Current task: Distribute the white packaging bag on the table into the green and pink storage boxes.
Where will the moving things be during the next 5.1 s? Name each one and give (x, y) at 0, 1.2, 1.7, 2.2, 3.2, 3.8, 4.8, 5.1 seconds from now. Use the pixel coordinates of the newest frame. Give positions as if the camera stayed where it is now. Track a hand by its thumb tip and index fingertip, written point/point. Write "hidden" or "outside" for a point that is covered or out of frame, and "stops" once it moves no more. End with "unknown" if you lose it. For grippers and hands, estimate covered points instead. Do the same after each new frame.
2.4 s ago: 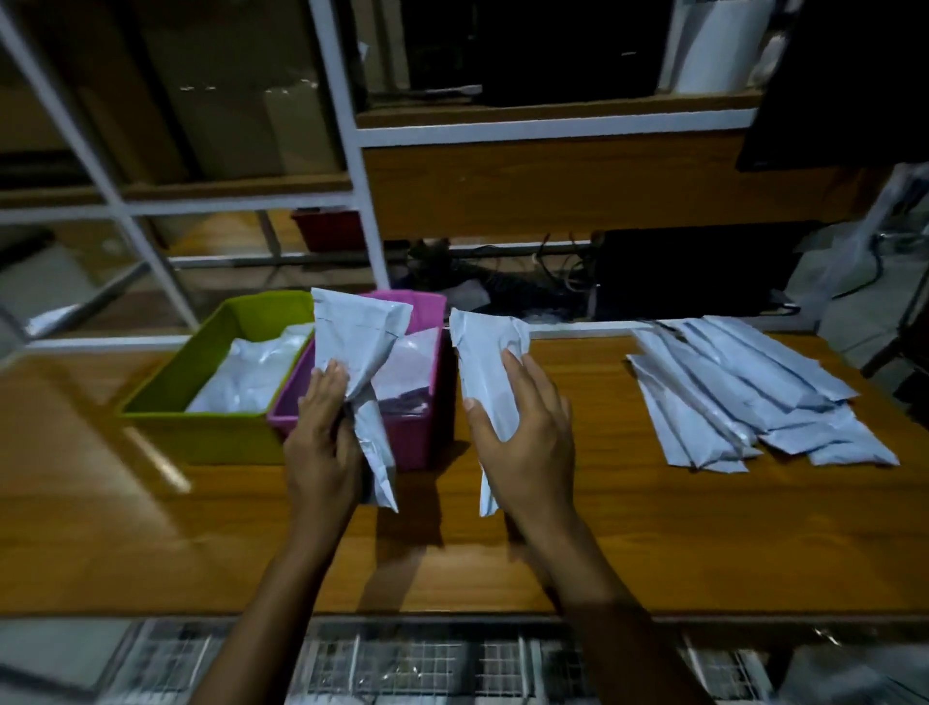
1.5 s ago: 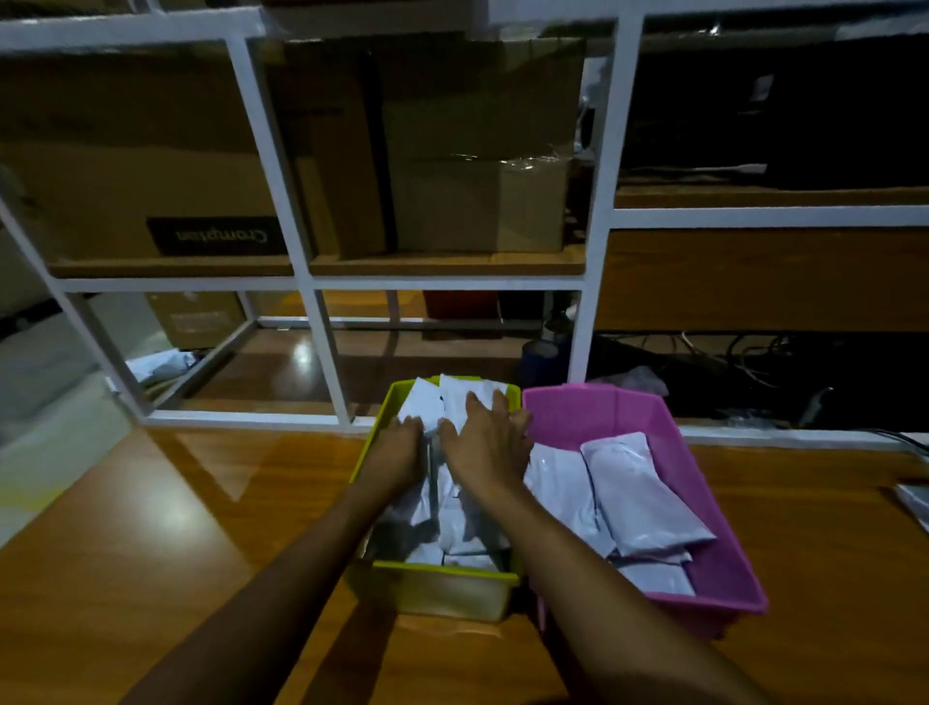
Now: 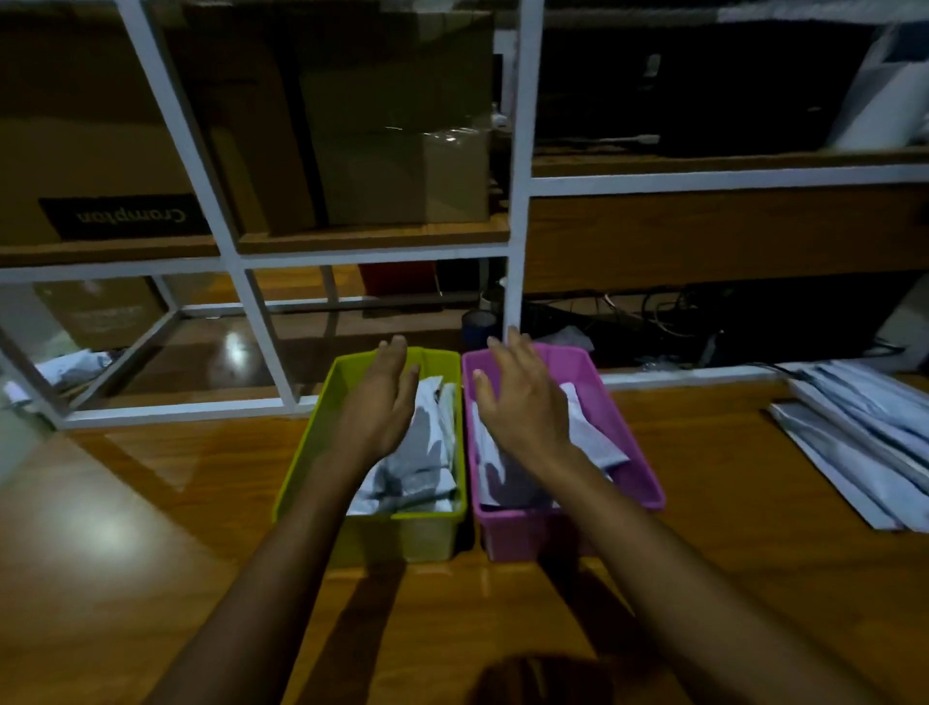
white packaging bag: hidden hidden hidden (832, 409) (859, 417) (739, 635) (482, 441) (491, 451)
white packaging bag: hidden hidden hidden (897, 408) outside (884, 627) (548, 440) (551, 440)
left hand: (415, 365)/(401, 336) outside/(896, 462) outside/(892, 377) (892, 414)/(833, 390) (858, 427)/(847, 390) (755, 656)/(724, 591) (520, 470)/(492, 421) (518, 473)/(507, 441)
right hand: (478, 370)/(493, 334) outside outside (891, 386)/(882, 367) outside (894, 651)/(870, 590) (537, 447)/(537, 417) (535, 436)/(539, 409)

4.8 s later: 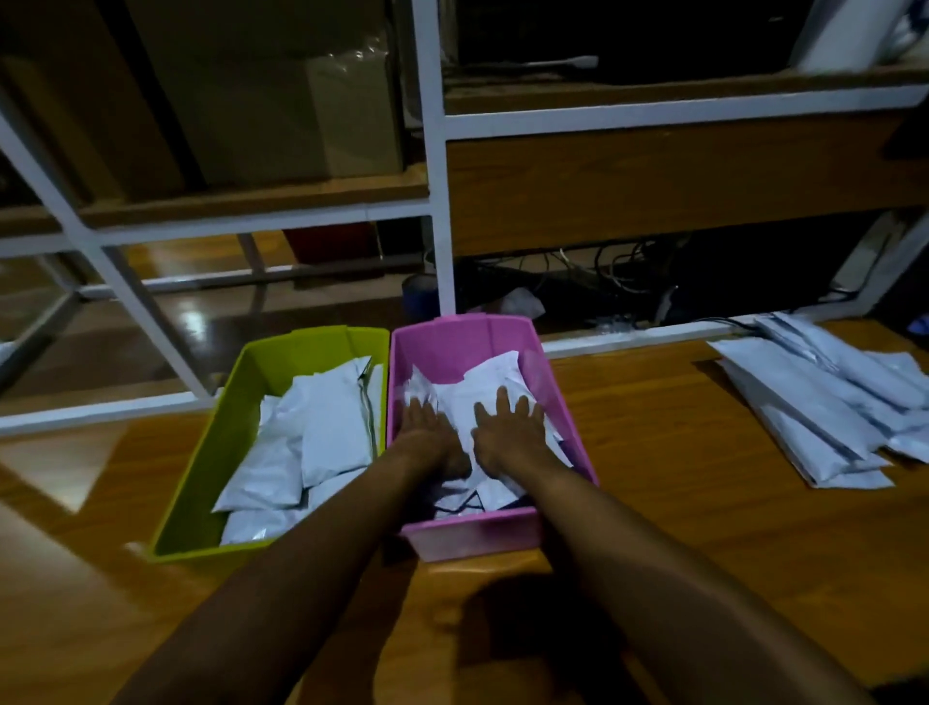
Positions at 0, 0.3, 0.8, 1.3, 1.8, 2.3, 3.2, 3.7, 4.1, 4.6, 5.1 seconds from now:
white packaging bag: (795, 395) (795, 395) (795, 395) (795, 395) (801, 388) (843, 353) (333, 451) (271, 451) (275, 456) (253, 463) (261, 468)
white packaging bag: (849, 360) (849, 360) (849, 360) (849, 360) (839, 361) (888, 315) (463, 410) (337, 424) (337, 420) (331, 422) (340, 421)
left hand: (464, 459)/(434, 404) (461, 463)/(452, 426) (610, 394)/(598, 362) (829, 352)/(796, 340) (816, 379)/(777, 348) (835, 334)/(815, 297) (354, 427)/(339, 364) (316, 418)/(301, 399) (297, 428)/(273, 403) (282, 405)/(274, 397) (538, 410)/(497, 360)
right hand: (481, 434)/(482, 398) (478, 422)/(484, 390) (656, 410)/(661, 374) (884, 356)/(883, 341) (822, 361)/(831, 336) (869, 317)/(898, 287) (436, 411)/(469, 345) (303, 410)/(333, 402) (300, 438)/(321, 396) (294, 410)/(319, 364) (586, 416)/(585, 357)

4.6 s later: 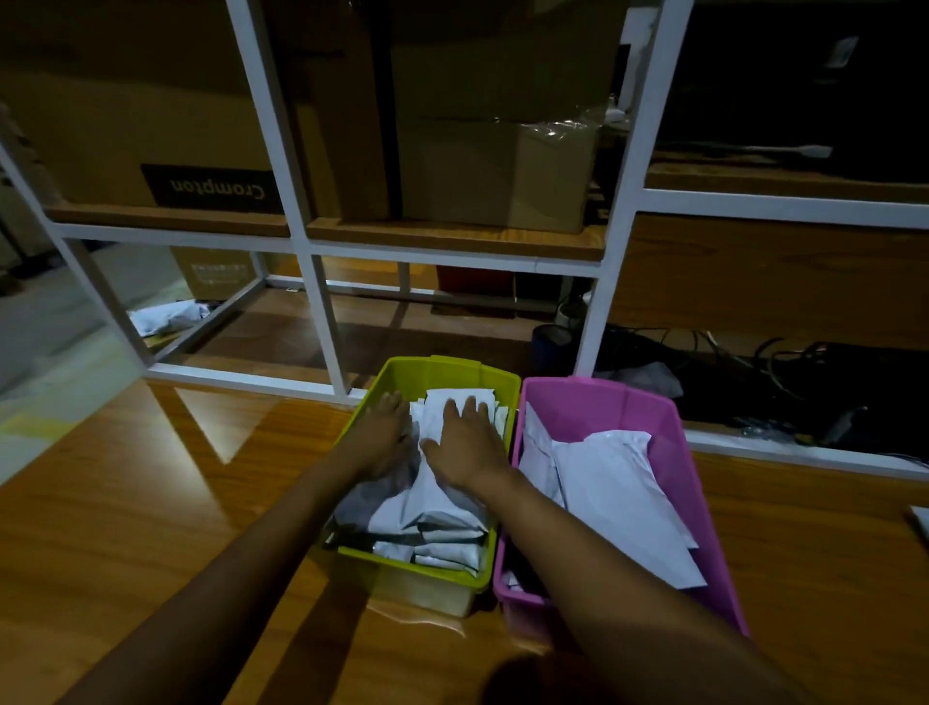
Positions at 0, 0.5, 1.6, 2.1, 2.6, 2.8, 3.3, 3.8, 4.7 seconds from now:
white packaging bag: outside outside outside outside outside (922, 638) (599, 496) (546, 501) (552, 492)
white packaging bag: hidden outside outside outside outside outside (718, 509) (621, 516) (639, 502)
left hand: (415, 425)/(406, 414) (697, 520)/(655, 449) outside outside outside (890, 598)/(908, 530) (588, 469)/(588, 416) (577, 492)/(560, 436) (638, 440)/(608, 389)
right hand: (425, 433)/(455, 395) (758, 546)/(764, 475) outside outside outside outside (666, 481)/(696, 436) (588, 494)/(614, 447) (678, 460)/(717, 410)

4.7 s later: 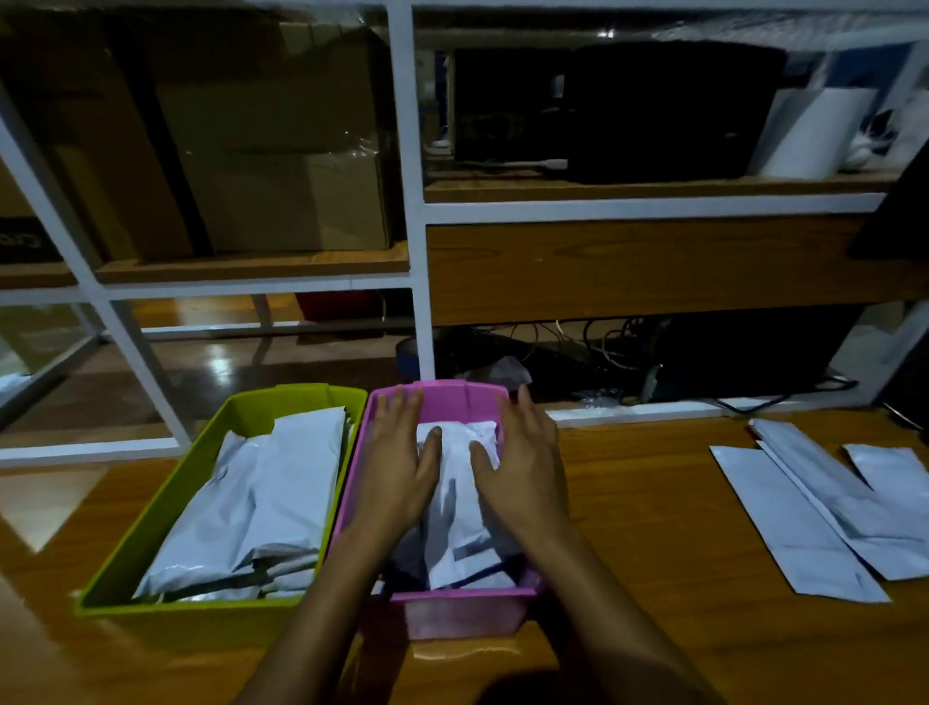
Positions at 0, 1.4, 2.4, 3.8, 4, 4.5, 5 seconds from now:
white packaging bag: (794, 523) (790, 510) (774, 469) (230, 505) (222, 504) (209, 502) (202, 518)
white packaging bag: (827, 483) (830, 468) (850, 433) (302, 466) stops
left hand: (437, 424)/(415, 384) (811, 496)/(761, 466) (762, 456)/(752, 416) (259, 484)/(247, 453) (249, 472)/(242, 449) (249, 447)/(243, 437) (444, 546)/(420, 485)
right hand: (474, 434)/(503, 384) (832, 452)/(840, 431) (860, 452)/(863, 423) (251, 477)/(289, 435) (265, 477)/(286, 426) (274, 439)/(299, 406) (495, 550)/(513, 468)

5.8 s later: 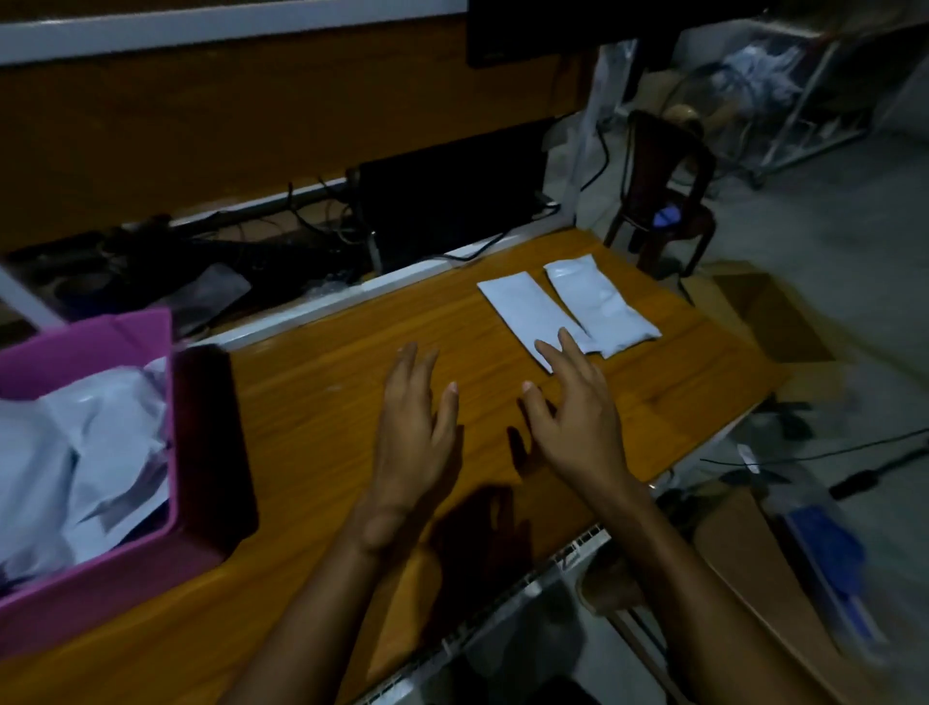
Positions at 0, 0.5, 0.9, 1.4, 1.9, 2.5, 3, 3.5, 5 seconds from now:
pink storage box: (94, 480) (94, 480) (94, 480) (94, 480) (94, 480) (94, 480) (94, 480) (37, 503) outside
white packaging bag: (534, 317) (534, 317) (531, 311) (503, 329) (234, 428) (70, 466) (115, 469) outside outside
white packaging bag: (599, 305) (596, 287) (589, 302) (571, 312) (340, 379) (161, 420) (187, 421) outside outside
left hand: (456, 382)/(435, 344) (529, 282)/(512, 275) (553, 300)/(518, 283) (506, 309)/(487, 283) (219, 397)/(181, 349) (36, 440)/(19, 433) (56, 444)/(25, 415) outside outside
right hand: (525, 378)/(537, 336) (591, 284)/(599, 267) (574, 309)/(574, 290) (563, 312)/(559, 290) (323, 371)/(318, 326) (49, 447)/(72, 380) (76, 454)/(93, 388) (47, 464)/(47, 397) outside

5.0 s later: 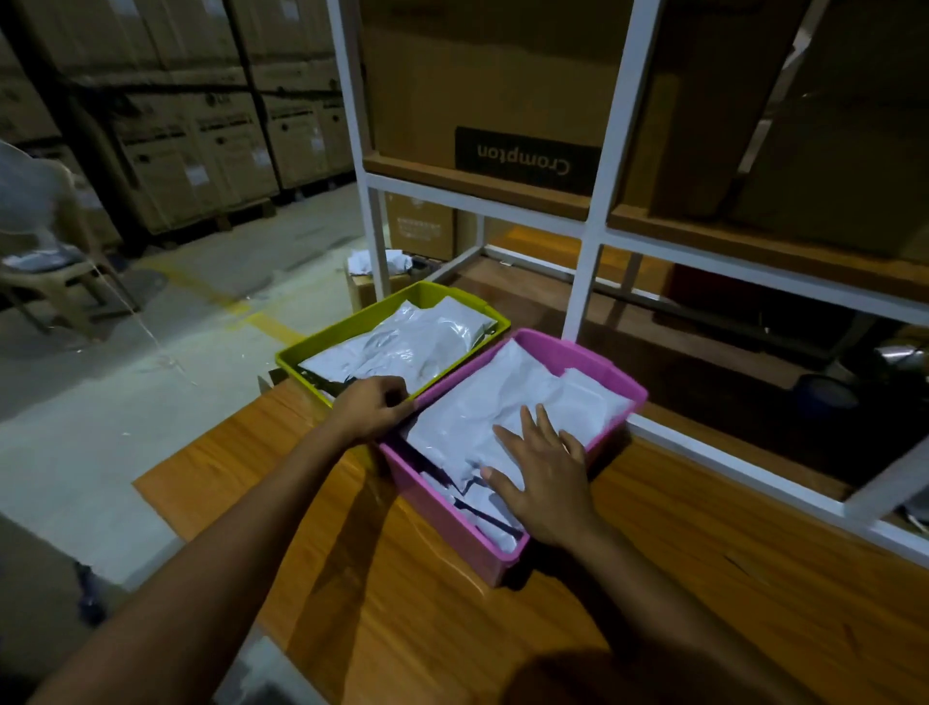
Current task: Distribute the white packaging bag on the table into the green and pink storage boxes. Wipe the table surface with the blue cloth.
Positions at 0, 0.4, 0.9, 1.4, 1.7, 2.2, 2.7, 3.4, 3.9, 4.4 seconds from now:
green storage box: (389, 363) (346, 346) (322, 336) (320, 339) (325, 346) (325, 346) hidden hidden hidden hidden
pink storage box: (505, 451) (463, 430) (432, 399) (433, 399) (438, 405) (438, 405) hidden hidden hidden hidden
left hand: (416, 401)/(395, 411) (376, 398)/(365, 406) (347, 366)/(342, 381) (362, 361)/(344, 359) (442, 364)/(426, 329) outside unknown
right hand: (485, 461)/(496, 422) (461, 440)/(474, 397) (419, 404)/(438, 370) (429, 401)/(453, 358) (483, 407)/(524, 346) outside unknown

